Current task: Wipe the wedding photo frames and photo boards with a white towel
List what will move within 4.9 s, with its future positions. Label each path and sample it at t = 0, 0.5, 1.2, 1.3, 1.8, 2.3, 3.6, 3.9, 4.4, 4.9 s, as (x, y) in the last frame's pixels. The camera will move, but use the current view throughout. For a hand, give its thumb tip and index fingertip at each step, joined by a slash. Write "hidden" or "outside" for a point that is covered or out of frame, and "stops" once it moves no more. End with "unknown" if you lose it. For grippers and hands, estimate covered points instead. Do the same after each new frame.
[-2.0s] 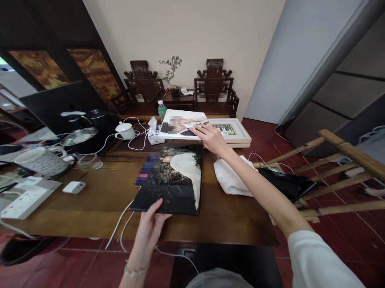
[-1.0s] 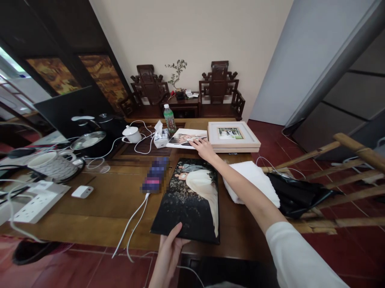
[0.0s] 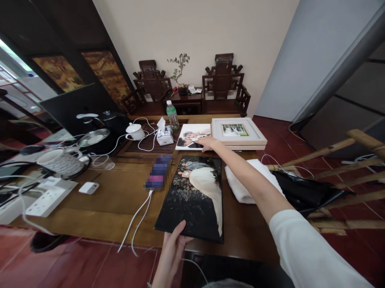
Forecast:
black wedding photo board: (194, 195) (194, 196) (196, 196) (198, 198) (212, 221) (234, 197) (231, 197) stops
white towel: (253, 181) (253, 181) (253, 181) (256, 183) (282, 183) (331, 190) (253, 181) (253, 184) (248, 174) (252, 196)
left hand: (185, 221)/(177, 208) (185, 221)/(177, 207) (185, 219)/(176, 207) (185, 220)/(176, 209) (180, 218)/(179, 208) (188, 172)/(192, 171) (200, 177)/(199, 168) (200, 179)/(199, 170) stops
right hand: (203, 152)/(194, 142) (202, 151)/(195, 142) (244, 194)/(237, 194) (247, 206)/(242, 204) (278, 179)/(277, 182) (320, 179)/(343, 194) (253, 197)/(242, 196) (254, 198)/(243, 196) (245, 182)/(233, 174) (253, 211)/(236, 208)

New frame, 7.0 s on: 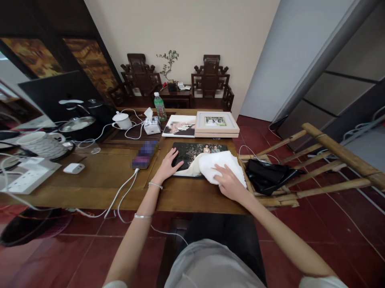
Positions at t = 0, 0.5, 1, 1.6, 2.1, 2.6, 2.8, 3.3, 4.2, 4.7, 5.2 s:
white towel: (222, 168) (220, 148) (223, 167) (221, 152) (223, 165) (221, 149) (221, 149) (218, 153) (219, 153) stops
right hand: (223, 183)/(212, 180) (220, 156)/(212, 152) (224, 182)/(213, 179) (221, 163)/(211, 159) (227, 179)/(216, 177) (221, 158)/(212, 152) (220, 158)/(211, 153) (219, 164)/(209, 159) (218, 164)/(208, 160) (223, 168)/(213, 163) (221, 167)/(211, 162)

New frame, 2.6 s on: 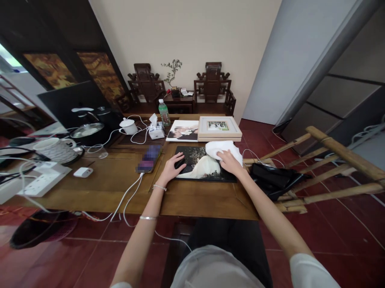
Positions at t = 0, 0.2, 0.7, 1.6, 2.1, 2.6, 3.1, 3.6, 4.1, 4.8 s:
white towel: (224, 153) (224, 153) (221, 156) (222, 156) (226, 160) (224, 158) (219, 159) (212, 153) (211, 159) (212, 172)
right hand: (224, 161)/(215, 156) (223, 162)/(214, 156) (222, 168)/(212, 163) (222, 168)/(211, 163) (227, 171)/(217, 167) (225, 171)/(214, 166) (220, 172)/(209, 168) (211, 165)/(201, 160) (210, 169)/(200, 166) (210, 186)/(199, 183)

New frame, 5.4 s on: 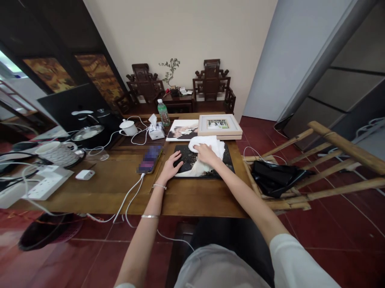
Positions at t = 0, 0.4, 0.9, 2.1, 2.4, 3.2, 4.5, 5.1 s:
white towel: (207, 146) (213, 171) (221, 156) (189, 146) (211, 149) (226, 156) (226, 153) (227, 156)
right hand: (202, 153)/(193, 150) (214, 187)/(201, 185) (215, 166)/(206, 160) (188, 152)/(180, 150) (212, 156)/(204, 155) (230, 167)/(222, 167) (226, 164)/(218, 160) (228, 168)/(220, 166)

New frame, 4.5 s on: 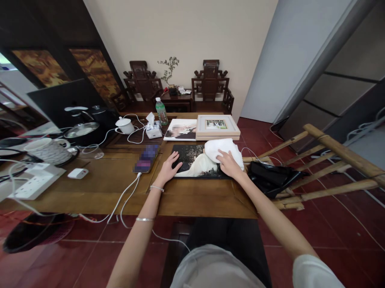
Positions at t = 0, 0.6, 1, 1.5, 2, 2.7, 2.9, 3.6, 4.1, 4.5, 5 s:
white towel: (224, 153) (224, 156) (225, 154) (227, 167) (223, 151) (225, 157) (223, 150) (227, 164) (224, 149) (226, 161) (221, 153)
right hand: (224, 164)/(215, 160) (226, 168)/(217, 166) (225, 165)/(217, 161) (228, 181)/(217, 178) (224, 160)/(215, 156) (226, 166)/(217, 164) (223, 158)/(216, 155) (228, 179)/(218, 175) (223, 157)/(216, 154) (227, 176)/(217, 174) (220, 165)/(211, 161)

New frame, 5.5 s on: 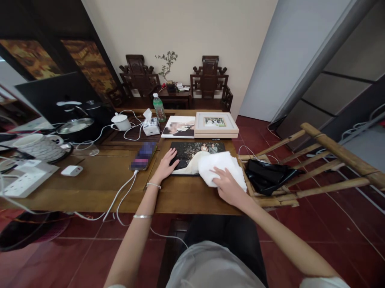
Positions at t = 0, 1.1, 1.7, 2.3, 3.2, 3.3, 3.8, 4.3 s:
white towel: (221, 170) (210, 167) (208, 150) (205, 148) (224, 154) (224, 154) (218, 159) (205, 144)
right hand: (222, 186)/(210, 184) (209, 182)/(198, 178) (206, 160)/(197, 157) (203, 158)/(194, 156) (226, 166)/(216, 162) (225, 166)/(216, 161) (217, 174)/(206, 171) (201, 154)/(193, 150)

